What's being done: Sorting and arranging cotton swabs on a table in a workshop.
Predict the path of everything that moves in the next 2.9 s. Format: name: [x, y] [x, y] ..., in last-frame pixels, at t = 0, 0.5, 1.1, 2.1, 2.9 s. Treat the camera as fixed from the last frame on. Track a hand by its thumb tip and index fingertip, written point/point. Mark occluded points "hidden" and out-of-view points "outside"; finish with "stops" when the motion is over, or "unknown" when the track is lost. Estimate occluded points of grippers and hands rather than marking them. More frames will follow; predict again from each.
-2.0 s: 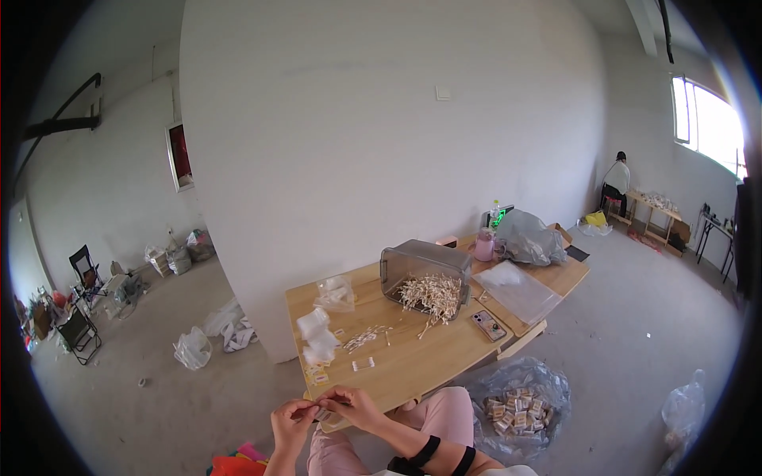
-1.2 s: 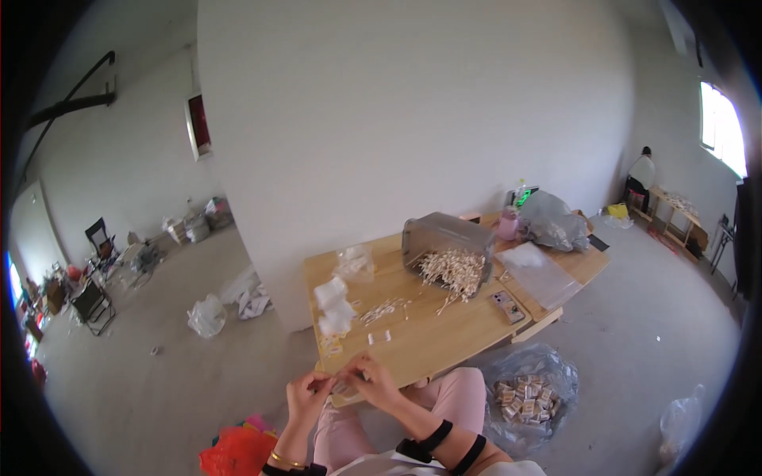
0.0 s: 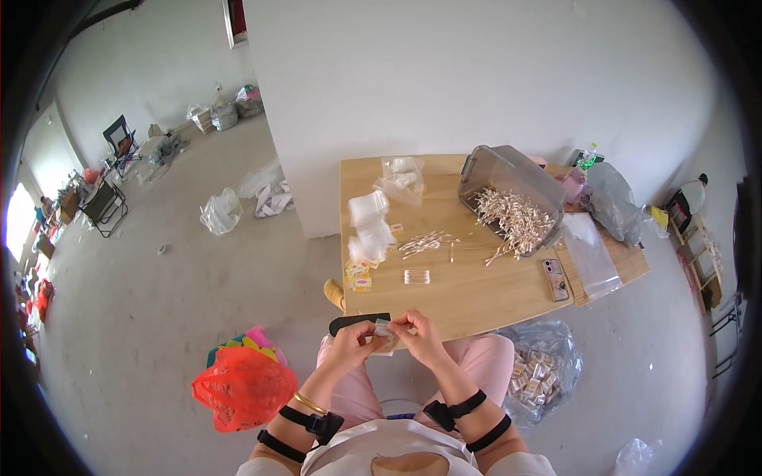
small labeled packet of cotton swabs: [385, 336] [390, 332] [388, 342] [408, 369] [544, 387]
left hand: [385, 343]/[379, 337] [380, 338]/[375, 335] [373, 342]/[372, 339] [409, 349]/[406, 346] [379, 318]/[377, 316]
right hand: [389, 327]/[391, 325] [406, 327]/[406, 328] [401, 335]/[401, 338] [419, 358]/[422, 355] [548, 387]/[544, 391]

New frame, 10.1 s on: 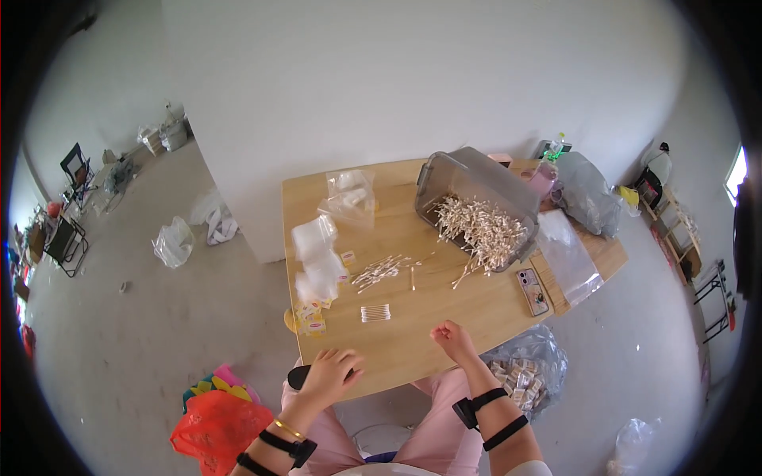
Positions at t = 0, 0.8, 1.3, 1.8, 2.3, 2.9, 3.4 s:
bunch of aligned cotton swabs: [375, 313] [382, 313] [383, 318] [388, 324] [387, 326] [377, 330] [377, 330]
left hand: [361, 373]/[361, 362] [390, 335]/[378, 307] [388, 334]/[375, 304] [385, 339]/[382, 317] [383, 342]/[381, 317] [370, 289]/[355, 262] [327, 270]/[323, 261]
right hand: [432, 334]/[436, 333] [384, 286]/[384, 280] [392, 315]/[390, 307] [399, 317]/[394, 311] [398, 320]/[395, 308] [414, 323]/[413, 312] [413, 326]/[413, 311]

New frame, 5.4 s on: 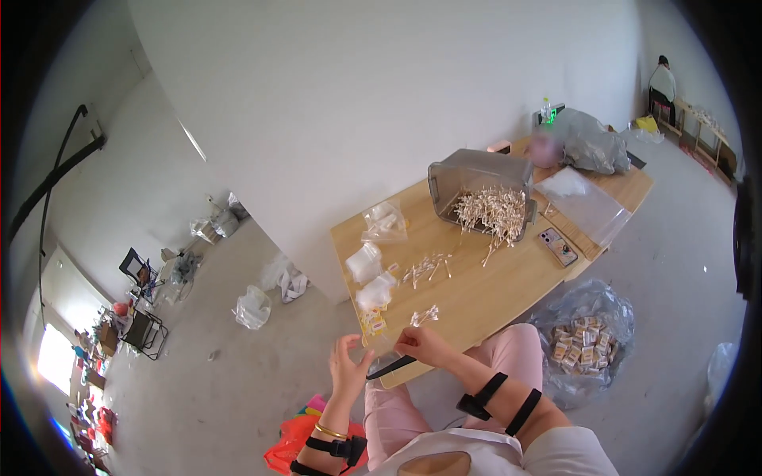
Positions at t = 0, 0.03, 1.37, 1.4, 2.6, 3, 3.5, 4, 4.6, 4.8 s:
empty small clear plastic bag: [379, 346] [378, 351] [371, 391] [371, 391] [375, 370] [364, 371] [371, 371] stops
handful of loose cotton swabs: [426, 269] [426, 269] [426, 269] [426, 269] [426, 269] [426, 269] [426, 269] [427, 272] [436, 308] [441, 306]
left hand: [368, 348]/[362, 344] [363, 348]/[355, 343] [391, 398]/[367, 374] [391, 398]/[367, 375] [385, 382]/[377, 360] [412, 366]/[396, 344] [437, 332]/[425, 311] [439, 335]/[430, 316] [439, 336]/[421, 311] [439, 335]/[423, 310]
right hand: [393, 349]/[397, 348] [395, 350]/[398, 348] [386, 388]/[390, 385] [386, 388]/[390, 386] [430, 377]/[433, 382] [441, 371]/[442, 377] [457, 325]/[460, 325] [420, 285]/[410, 277] [436, 318]/[431, 306] [462, 311]/[451, 292]

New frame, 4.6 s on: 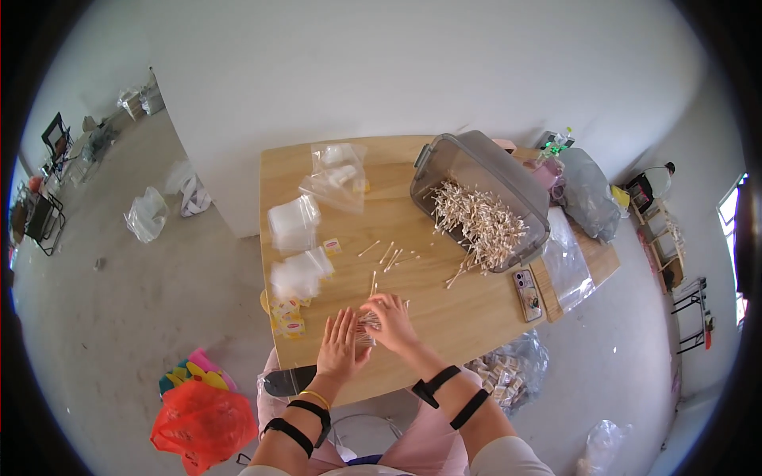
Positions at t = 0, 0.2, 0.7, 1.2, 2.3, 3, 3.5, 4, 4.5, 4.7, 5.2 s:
right hand: [369, 326]/[368, 311] [404, 330]/[399, 304] [410, 322]/[407, 312] [389, 287]/[391, 284] [336, 292]/[345, 285] [397, 253]/[385, 243] [373, 292]/[373, 287] [398, 267]/[402, 265] [380, 303]/[379, 291] [371, 312]/[370, 297] [411, 326]/[418, 309]

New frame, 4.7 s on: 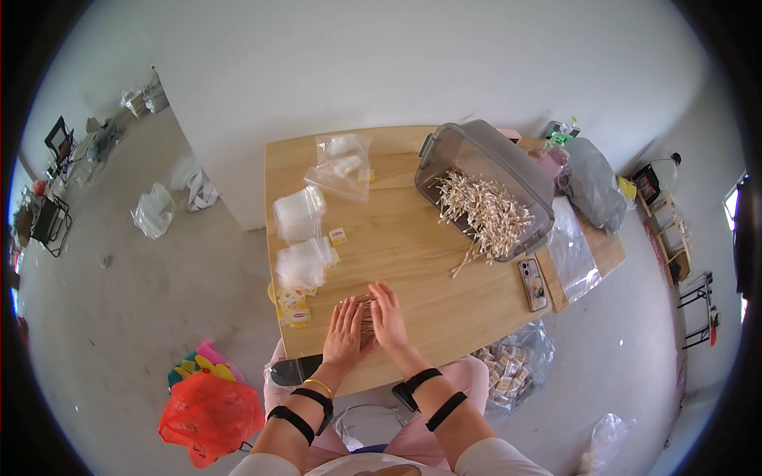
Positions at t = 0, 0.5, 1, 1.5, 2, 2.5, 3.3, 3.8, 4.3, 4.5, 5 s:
bunch of aligned cotton swabs: [366, 319] [367, 308] [364, 313] [361, 298] [356, 301] [358, 298] [355, 297] [360, 299] [359, 297] [358, 298] [358, 304]
left hand: [373, 339]/[361, 305] [375, 328]/[358, 292] [373, 337]/[357, 298] [372, 327]/[358, 287] [369, 349]/[357, 311] [372, 332]/[359, 294] [373, 345]/[362, 307] [374, 348]/[359, 309] [371, 333]/[354, 297] [370, 326]/[353, 291] [374, 306]/[356, 272]
right hand: [376, 302]/[375, 287] [416, 316]/[423, 298] stops

